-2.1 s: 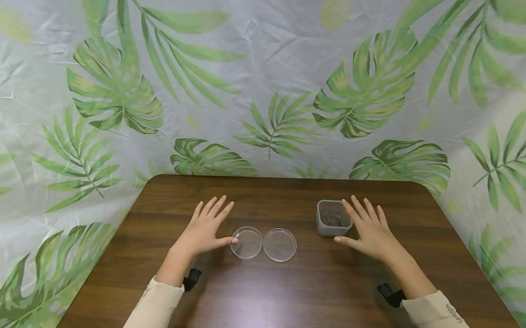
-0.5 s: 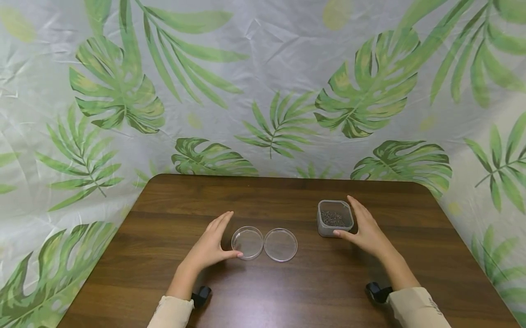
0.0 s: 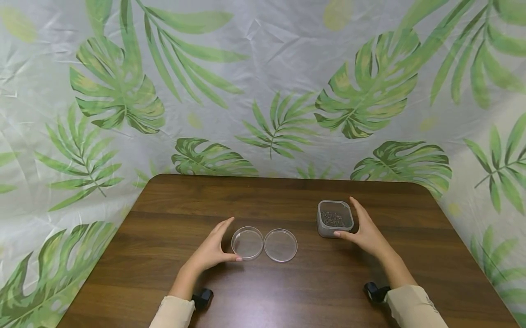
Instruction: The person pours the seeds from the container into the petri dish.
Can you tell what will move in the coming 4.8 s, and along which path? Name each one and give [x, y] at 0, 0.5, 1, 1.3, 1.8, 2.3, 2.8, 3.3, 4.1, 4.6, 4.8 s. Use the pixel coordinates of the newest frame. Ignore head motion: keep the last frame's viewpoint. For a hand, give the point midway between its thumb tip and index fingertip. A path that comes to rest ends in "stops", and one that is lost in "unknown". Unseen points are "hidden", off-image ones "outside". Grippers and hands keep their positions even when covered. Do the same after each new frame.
square clear plastic seed container: [335, 219] [335, 219] [335, 219] [335, 219] [335, 219] [336, 219] [334, 218] [330, 215] [315, 213] [303, 213] [298, 214]
right hand: [345, 213] [344, 213] [343, 213] [343, 213] [343, 213] [342, 214] [342, 213] [338, 210] [320, 210] [308, 211] [303, 212]

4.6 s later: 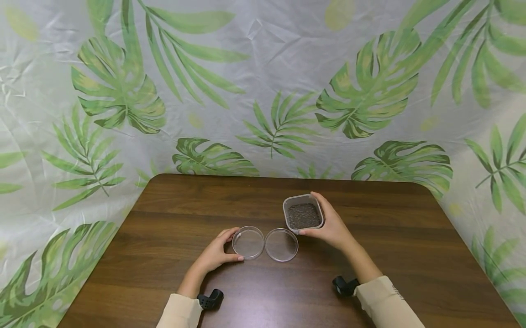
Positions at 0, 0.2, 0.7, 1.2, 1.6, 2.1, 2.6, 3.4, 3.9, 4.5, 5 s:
square clear plastic seed container: [303, 213] [299, 214] [293, 216] [287, 217] [285, 217] [281, 218] [277, 219] [271, 221] [267, 222] stops
right hand: [308, 211] [304, 212] [296, 214] [290, 215] [288, 215] [284, 217] [280, 218] [274, 221] [270, 222] [267, 223] [265, 223]

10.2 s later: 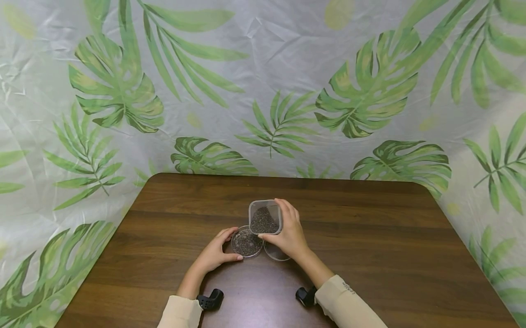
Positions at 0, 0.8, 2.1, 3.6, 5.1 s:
square clear plastic seed container: [265, 218] [273, 216] [287, 214] [309, 214] [333, 217]
right hand: [270, 217] [278, 215] [294, 212] [316, 213] [339, 215]

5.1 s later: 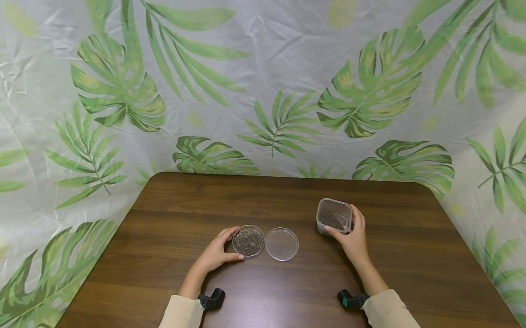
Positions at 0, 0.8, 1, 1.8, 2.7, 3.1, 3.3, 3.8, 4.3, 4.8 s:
right hand: [341, 215] [347, 214] [347, 214] [350, 214] [342, 212] [335, 215] [329, 218] [312, 225] [303, 230] [298, 233]

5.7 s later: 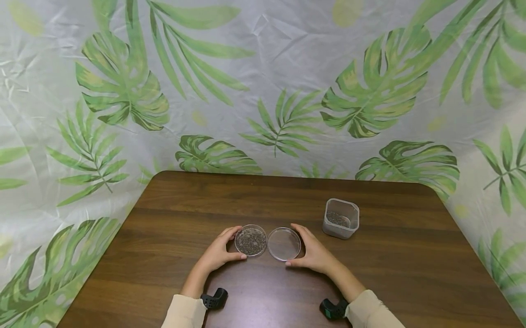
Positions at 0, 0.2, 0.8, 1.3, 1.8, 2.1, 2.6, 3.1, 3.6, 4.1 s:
clear round petri dish lid: [284, 244] [284, 244] [284, 244] [284, 244] [284, 244] [285, 244] [283, 242] [282, 240] [278, 239] [274, 236]
right hand: [291, 242] [290, 242] [289, 243] [288, 243] [289, 242] [289, 241] [288, 238] [286, 235] [282, 232] [276, 232]

